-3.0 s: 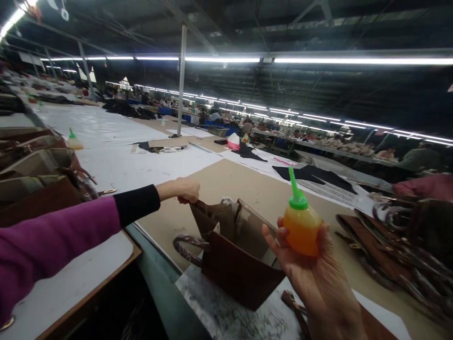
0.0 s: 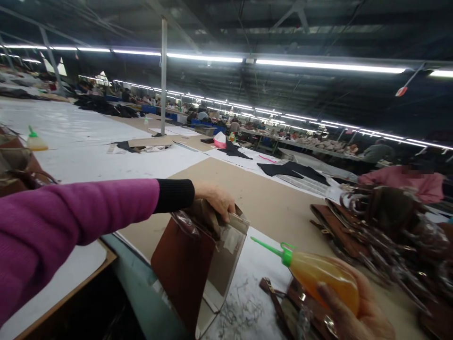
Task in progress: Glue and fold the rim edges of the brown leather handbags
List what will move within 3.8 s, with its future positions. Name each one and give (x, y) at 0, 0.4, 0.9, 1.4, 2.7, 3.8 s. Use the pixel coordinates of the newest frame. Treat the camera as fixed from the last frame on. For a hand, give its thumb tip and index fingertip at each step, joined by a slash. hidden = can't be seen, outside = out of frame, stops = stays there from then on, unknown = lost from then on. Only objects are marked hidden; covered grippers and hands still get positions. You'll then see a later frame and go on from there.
glue squeeze bottle with green nozzle: (320, 279) (312, 267) (311, 270) (312, 272) (305, 275) (289, 313)
left hand: (226, 223)/(228, 225) (229, 228)/(231, 230) (230, 229)/(230, 230) (230, 230)/(231, 230) stops
right hand: (317, 281)/(326, 260) (308, 271)/(319, 253) (304, 279)/(321, 257) (307, 275)/(322, 259) (300, 273)/(311, 262) (285, 314)/(294, 292)

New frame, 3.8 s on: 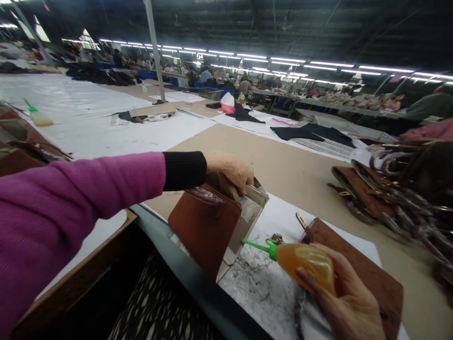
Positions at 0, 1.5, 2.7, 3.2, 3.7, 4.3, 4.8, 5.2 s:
glue squeeze bottle with green nozzle: (304, 265) (279, 295) (270, 222) (270, 228) (267, 234) (267, 236) (264, 248) (263, 252)
brown leather handbag: (214, 227) (216, 227) (201, 216) (200, 221) (199, 222) stops
left hand: (242, 193)/(244, 195) (240, 199)/(240, 202) (212, 209)/(223, 200) (210, 208)/(224, 203) (211, 207)/(221, 205) (210, 209)/(220, 208) (209, 210)/(219, 210) (208, 212)/(217, 210)
right hand: (300, 267)/(309, 248) (278, 290)/(280, 278) (266, 221)/(274, 215) (269, 223)/(274, 221) (266, 228)/(269, 226) (265, 231)/(267, 228) (264, 242)/(265, 239) (262, 247)/(263, 242)

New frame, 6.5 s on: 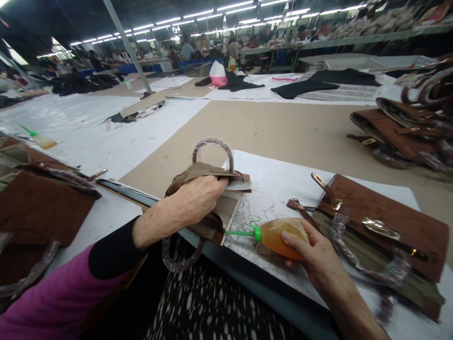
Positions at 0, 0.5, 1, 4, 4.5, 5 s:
glue squeeze bottle with green nozzle: (283, 238) (280, 242) (280, 229) hidden hidden outside
brown leather handbag: (204, 204) (204, 203) (206, 198) (222, 141) (241, 184) (245, 193)
left hand: (211, 191)/(222, 187) (213, 191)/(221, 189) (216, 185)/(222, 186) (255, 180)/(266, 181) (252, 273)/(241, 272) (272, 178)/(257, 179)
right hand: (282, 231)/(278, 226) (279, 234)/(274, 232) (277, 226)/(284, 217) unknown

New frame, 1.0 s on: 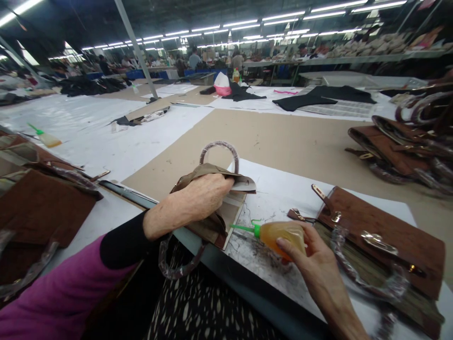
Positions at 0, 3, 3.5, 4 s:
glue squeeze bottle with green nozzle: (282, 239) hidden hidden outside
brown leather handbag: (210, 205) (229, 150) (245, 193) (248, 201)
left hand: (220, 192)/(225, 193) (259, 189)/(270, 191) (254, 283)/(243, 281) (275, 188)/(260, 188)

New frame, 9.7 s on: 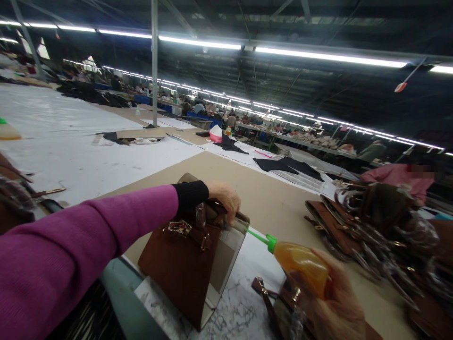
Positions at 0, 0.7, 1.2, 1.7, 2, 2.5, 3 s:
glue squeeze bottle with green nozzle: (302, 266) (295, 265) (290, 287) (298, 272) (295, 281) (283, 299) (272, 320)
right hand: (298, 271)/(310, 251) (292, 268)/(301, 251) (285, 293)/(293, 269) (293, 275)/(305, 256) (290, 283)/(302, 265) (278, 306)/(289, 281) (269, 323)/(277, 298)

